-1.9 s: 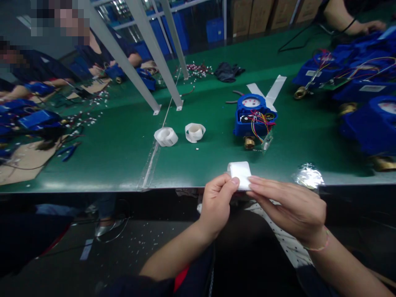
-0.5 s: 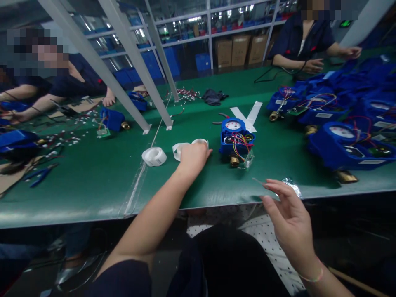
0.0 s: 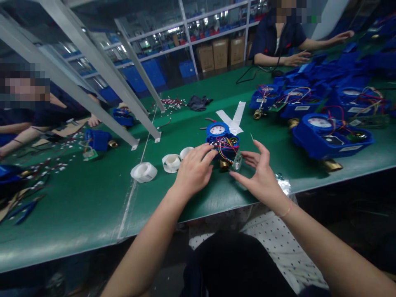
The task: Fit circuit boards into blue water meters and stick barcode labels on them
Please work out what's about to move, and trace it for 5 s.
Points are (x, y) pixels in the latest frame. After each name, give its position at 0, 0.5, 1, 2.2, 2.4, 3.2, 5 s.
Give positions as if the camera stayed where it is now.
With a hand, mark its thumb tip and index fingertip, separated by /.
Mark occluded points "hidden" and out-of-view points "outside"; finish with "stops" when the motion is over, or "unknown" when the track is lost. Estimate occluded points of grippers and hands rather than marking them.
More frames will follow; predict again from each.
blue water meter: (222, 143) (221, 143) (230, 154) (232, 162) (233, 162) (258, 151) hidden
green circuit board: (237, 163) (243, 156) (262, 135) hidden hidden (300, 155) hidden
barcode label: (252, 137) (263, 127) (276, 123) (232, 155) (234, 156) hidden hidden
left hand: (210, 164)/(217, 151) (212, 159)/(217, 147) (217, 167)/(221, 148) (219, 174)/(224, 154) (218, 174)/(223, 156) (244, 166)/(253, 160) unknown
right hand: (231, 174)/(254, 140) (236, 170)/(265, 131) (290, 117)/(282, 123) (238, 149)/(238, 151) (227, 159)/(240, 146) (297, 195)/(315, 185) unknown

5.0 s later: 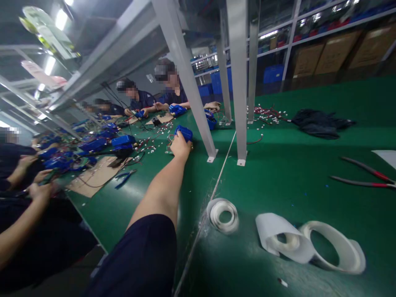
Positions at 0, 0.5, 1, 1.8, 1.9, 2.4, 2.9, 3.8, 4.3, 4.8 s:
blue water meter: hidden (154, 193) (210, 241) hidden hidden hidden hidden hidden hidden hidden
green circuit board: hidden (113, 201) (161, 248) hidden hidden hidden hidden hidden hidden hidden

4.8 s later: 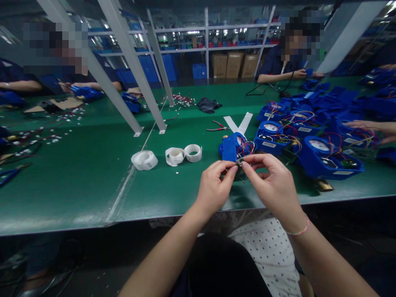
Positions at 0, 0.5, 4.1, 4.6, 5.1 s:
green circuit board: (239, 169) (234, 162) (262, 179) stops
large white label roll: (145, 160) (145, 160) (153, 162) (207, 201) (213, 201)
left hand: (236, 168)/(239, 169) (229, 159)/(228, 163) (154, 169)/(155, 172) (201, 200)/(208, 212) (208, 199)/(215, 215)
right hand: (244, 164)/(244, 162) (275, 201)/(278, 200) (234, 241)/(229, 237) (218, 213)/(217, 205) (216, 218)/(216, 212)

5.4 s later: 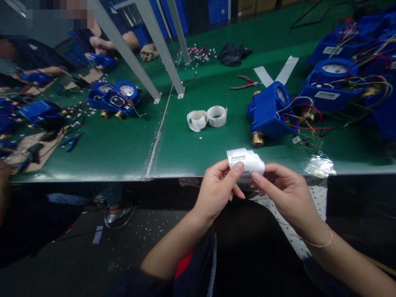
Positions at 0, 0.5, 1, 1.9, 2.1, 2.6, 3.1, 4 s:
large white label roll: (246, 163) (242, 164) (243, 164) (242, 165) (242, 164) (244, 164) (243, 193) (240, 178)
left hand: (244, 164)/(247, 165) (236, 161)/(239, 161) (239, 165)/(235, 170) (237, 163)/(234, 170) (234, 162)/(231, 169) (236, 172)/(233, 173) (240, 209)/(225, 199) (232, 202)/(236, 188)
right hand: (251, 177)/(251, 175) (253, 175)/(251, 173) (253, 177)/(252, 175) (251, 175)/(253, 174) (253, 172)/(253, 172) (257, 182)/(254, 176) (266, 209)/(256, 211) (254, 191)/(254, 194)

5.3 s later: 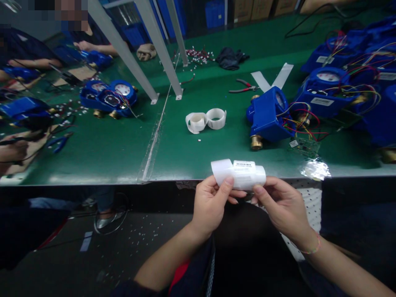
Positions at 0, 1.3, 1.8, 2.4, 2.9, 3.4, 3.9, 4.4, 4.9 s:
blue water meter: (269, 116) (269, 116) (269, 116) (269, 116) (269, 116) (269, 116) (269, 116) (276, 119) (267, 130)
green circuit board: (304, 146) (304, 146) (304, 146) (304, 146) (304, 146) (304, 146) (304, 146) (304, 146) (329, 123)
large white label roll: (239, 175) (242, 174) (238, 174) (231, 179) (231, 177) (174, 140) (179, 132) stops
barcode label: hidden hidden hidden hidden hidden (277, 169) (291, 188) (293, 198) (304, 170)
left hand: (234, 176)/(237, 178) (246, 184)/(239, 176) (238, 181)/(236, 181) (241, 195)/(246, 184) (246, 197)/(250, 188) (186, 150)/(180, 145) (188, 136)/(177, 128) (264, 121)/(285, 116) (255, 135)/(266, 120)
right hand: (252, 188)/(253, 187) (250, 192)/(250, 186) (248, 194)/(247, 187) (256, 184)/(252, 175) (257, 186)/(256, 176) (288, 173)/(284, 174) (303, 190)/(298, 191) (301, 197)/(298, 202) (316, 168)/(314, 172)

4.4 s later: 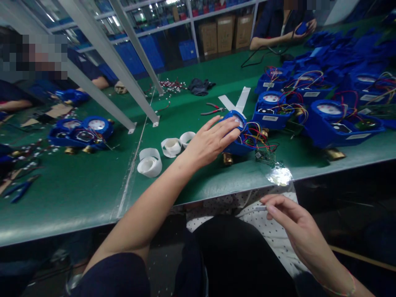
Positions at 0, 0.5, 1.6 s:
blue water meter: (239, 135) (230, 148) (229, 158)
green circuit board: (265, 155) (271, 138) hidden
barcode label: (262, 208) (255, 184) (225, 151)
left hand: (226, 141)/(242, 135) (216, 156)/(221, 143) (213, 167)/(217, 151)
right hand: (267, 207)/(267, 211) (263, 181)/(263, 184) (233, 149)/(237, 151)

